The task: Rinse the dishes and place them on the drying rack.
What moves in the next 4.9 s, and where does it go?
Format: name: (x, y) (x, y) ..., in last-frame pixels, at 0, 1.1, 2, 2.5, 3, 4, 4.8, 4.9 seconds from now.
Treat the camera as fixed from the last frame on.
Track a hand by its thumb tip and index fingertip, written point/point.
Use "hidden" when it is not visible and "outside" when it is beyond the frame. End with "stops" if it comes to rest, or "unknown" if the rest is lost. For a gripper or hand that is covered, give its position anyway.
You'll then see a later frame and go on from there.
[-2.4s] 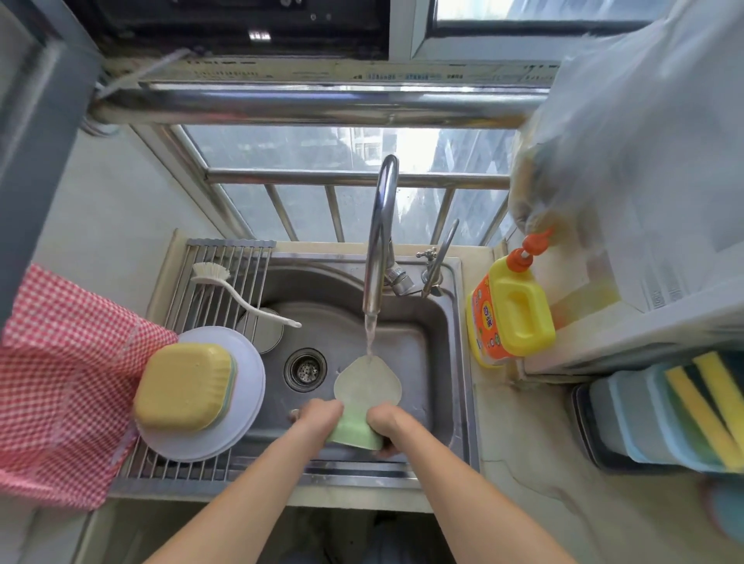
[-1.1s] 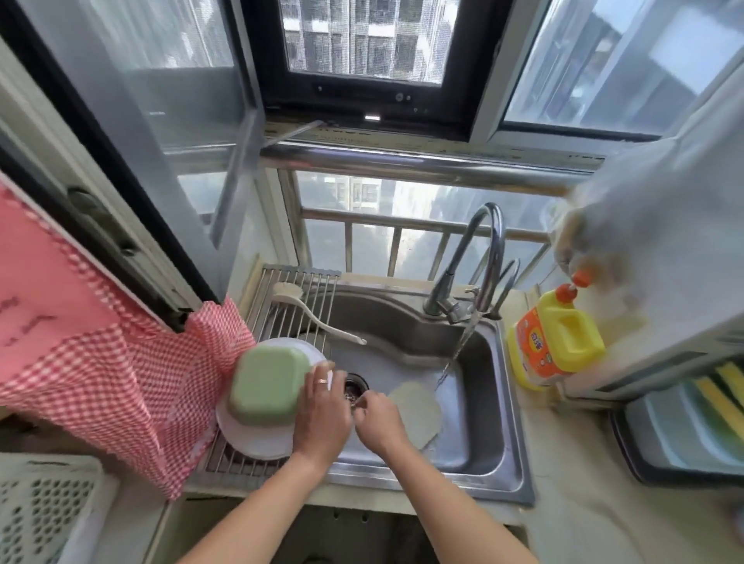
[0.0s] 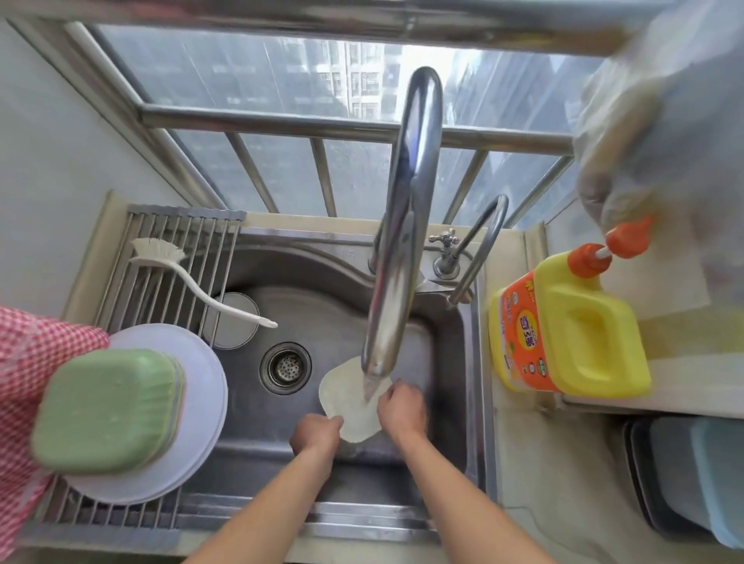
cream square dish: (353, 399) (361, 394) (355, 402) (348, 384) (349, 393) (359, 401) (351, 434) (347, 448)
left hand: (340, 419)/(339, 431) (329, 425)/(345, 365) (322, 428)/(345, 370) (334, 384)/(346, 378) (359, 368)/(352, 377) (325, 374)/(339, 378) (308, 421)/(323, 423) (306, 436)/(319, 439)
right hand: (394, 392)/(393, 393) (364, 394)/(363, 391) (371, 406)/(372, 383) (354, 381)/(367, 395) (354, 347)/(354, 334) (395, 353)/(390, 362) (381, 419)/(377, 429) (374, 447)/(368, 447)

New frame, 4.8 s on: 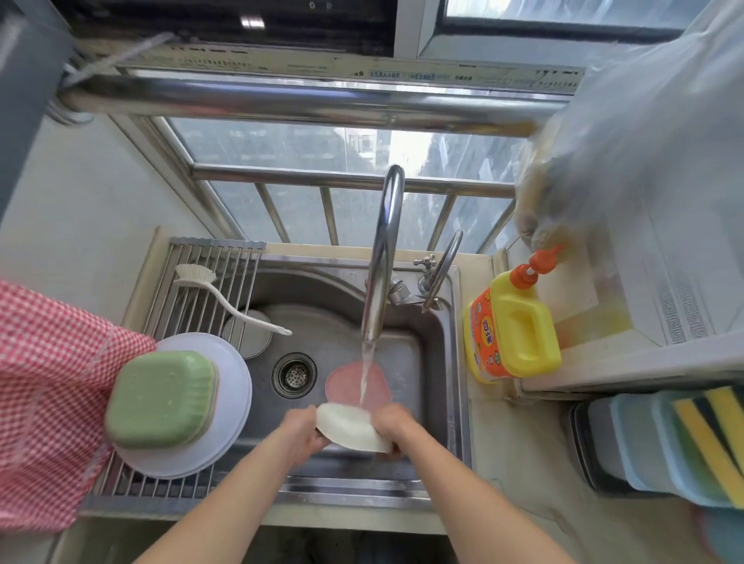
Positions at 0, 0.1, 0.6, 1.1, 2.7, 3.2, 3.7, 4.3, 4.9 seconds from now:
cream square dish: (352, 428) (348, 440) (316, 427) (164, 391) (156, 397) stops
left hand: (317, 413)/(329, 415) (315, 426)/(326, 428) (301, 413)/(273, 405) (143, 411)/(115, 378) (349, 405)/(346, 412) unknown
right hand: (377, 412)/(374, 422) (371, 434)/(366, 435) (343, 415)/(342, 413) (168, 414)/(198, 389) (378, 401)/(384, 398) unknown

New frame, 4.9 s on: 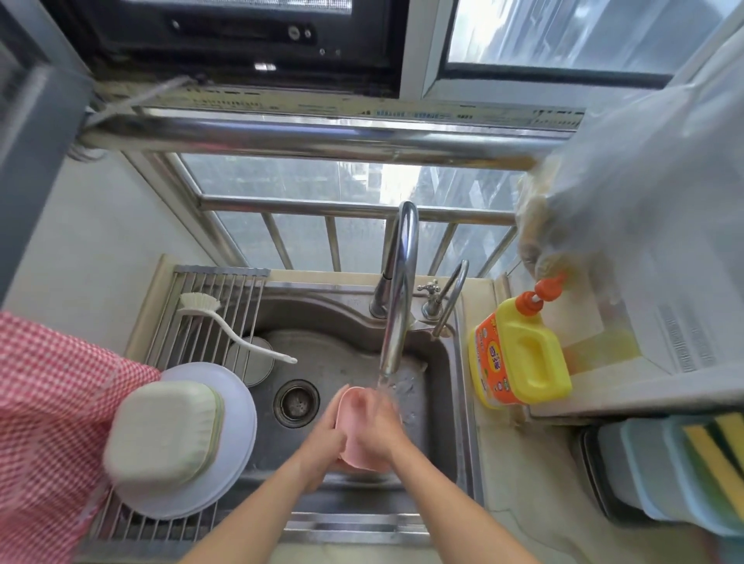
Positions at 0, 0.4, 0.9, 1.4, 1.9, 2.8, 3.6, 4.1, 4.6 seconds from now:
pink square dish: (360, 428) (345, 426) (348, 409) (361, 459) (353, 434) (368, 449) (379, 429) (380, 444) (349, 483)
left hand: (341, 445)/(354, 391) (333, 425)/(354, 425) (345, 414)/(358, 420) (340, 432)/(352, 436) (344, 423)/(355, 421) (344, 422)/(335, 438) (345, 415)/(361, 406) (346, 426)/(365, 429) unknown
right hand: (350, 423)/(354, 403) (356, 413)/(361, 425) (344, 400)/(350, 384) (368, 404)/(360, 421) (339, 419)/(341, 404) (396, 398)/(393, 417) (347, 428)/(340, 426) (347, 439)/(343, 438) (384, 452)/(383, 456)

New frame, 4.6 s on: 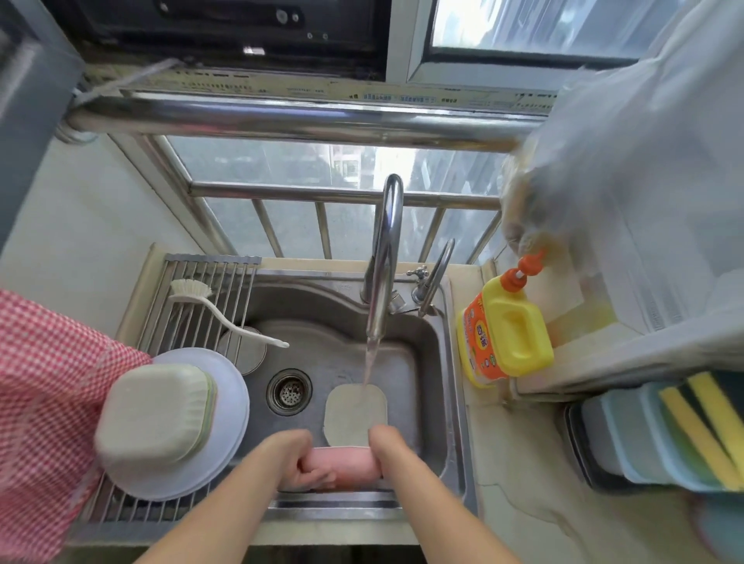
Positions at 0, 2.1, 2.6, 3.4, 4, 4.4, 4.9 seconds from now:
pink square dish: (342, 466) (150, 415) stops
cream square dish: (355, 414) (355, 414) (357, 404) (367, 409) (350, 391) (361, 399) (340, 412)
right hand: (376, 435)/(376, 439) (359, 434)/(357, 426) (363, 430)/(363, 427) (354, 402)/(348, 402) (334, 423)/(332, 424) (341, 406)/(335, 398) (348, 392)/(356, 399)

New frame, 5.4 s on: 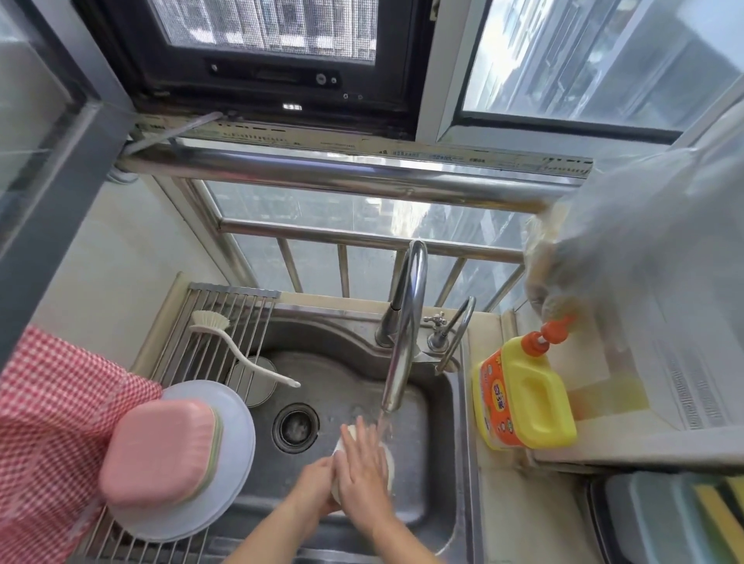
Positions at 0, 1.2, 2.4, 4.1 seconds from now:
cream square dish: (363, 467) (355, 508) (153, 455) (156, 449)
small round white bowl: (252, 380) (252, 380) hidden (329, 410)
left hand: (346, 470)/(353, 477) (333, 475)/(350, 488) (126, 480)/(93, 444) (317, 421)/(310, 408)
right hand: (340, 449)/(345, 423) (345, 457)/(343, 458) (167, 472)/(192, 426) (384, 445)/(383, 444)

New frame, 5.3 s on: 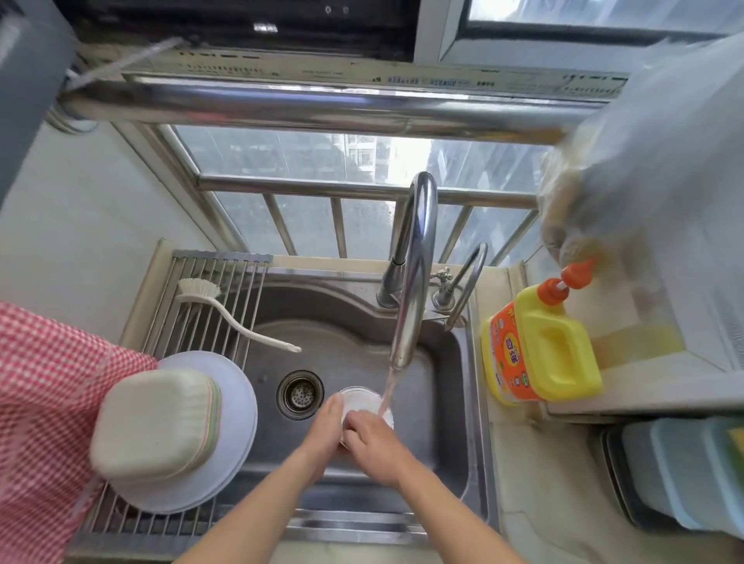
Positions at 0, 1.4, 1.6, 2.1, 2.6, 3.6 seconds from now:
small round white bowl: (364, 414) (356, 425) (361, 439) (367, 469) (358, 472) (350, 476)
left hand: (338, 398)/(354, 407) (327, 387)/(343, 405) (331, 389)/(340, 418) (358, 435)/(363, 451) (357, 444)/(345, 453) (324, 488)/(324, 460)
right hand: (348, 434)/(347, 439) (368, 381)/(369, 406) (379, 393)/(377, 418) (375, 447)/(370, 455) (373, 454)/(366, 460) (379, 495)/(372, 465)

